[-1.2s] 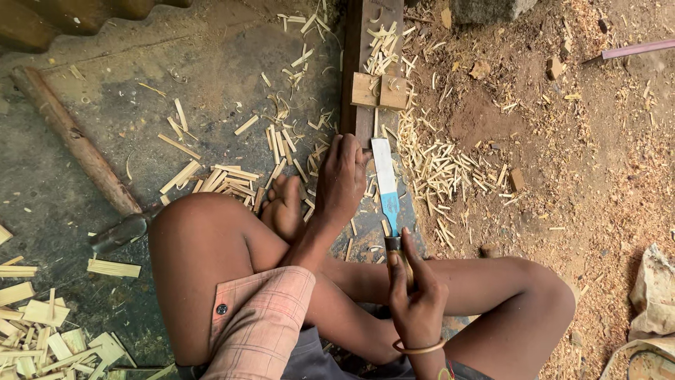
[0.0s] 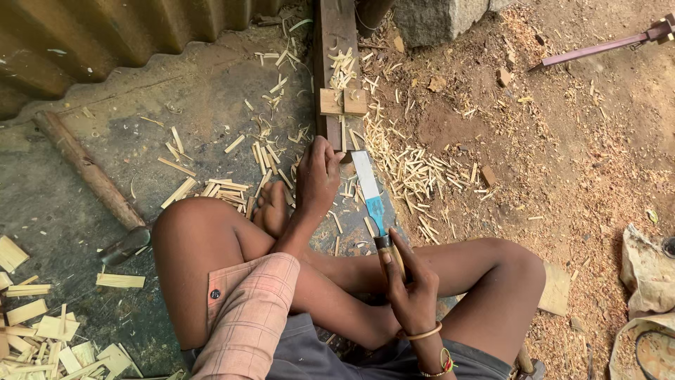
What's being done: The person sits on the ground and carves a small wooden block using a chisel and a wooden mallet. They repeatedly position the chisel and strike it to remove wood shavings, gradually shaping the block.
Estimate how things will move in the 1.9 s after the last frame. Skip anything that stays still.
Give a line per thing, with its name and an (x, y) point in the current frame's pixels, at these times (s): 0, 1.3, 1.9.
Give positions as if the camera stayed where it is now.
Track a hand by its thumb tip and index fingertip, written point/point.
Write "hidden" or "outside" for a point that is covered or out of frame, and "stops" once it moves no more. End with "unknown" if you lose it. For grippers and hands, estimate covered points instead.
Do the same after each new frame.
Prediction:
blue chisel with wooden handle: (377, 214) (383, 218) (371, 231)
small thin wooden stick: (343, 136) (364, 185) (389, 209)
left hand: (334, 156)/(327, 154) (355, 190)/(358, 179) (380, 210)/(385, 200)
right hand: (385, 254)/(393, 227) (392, 255)/(398, 232) (370, 273)/(378, 257)

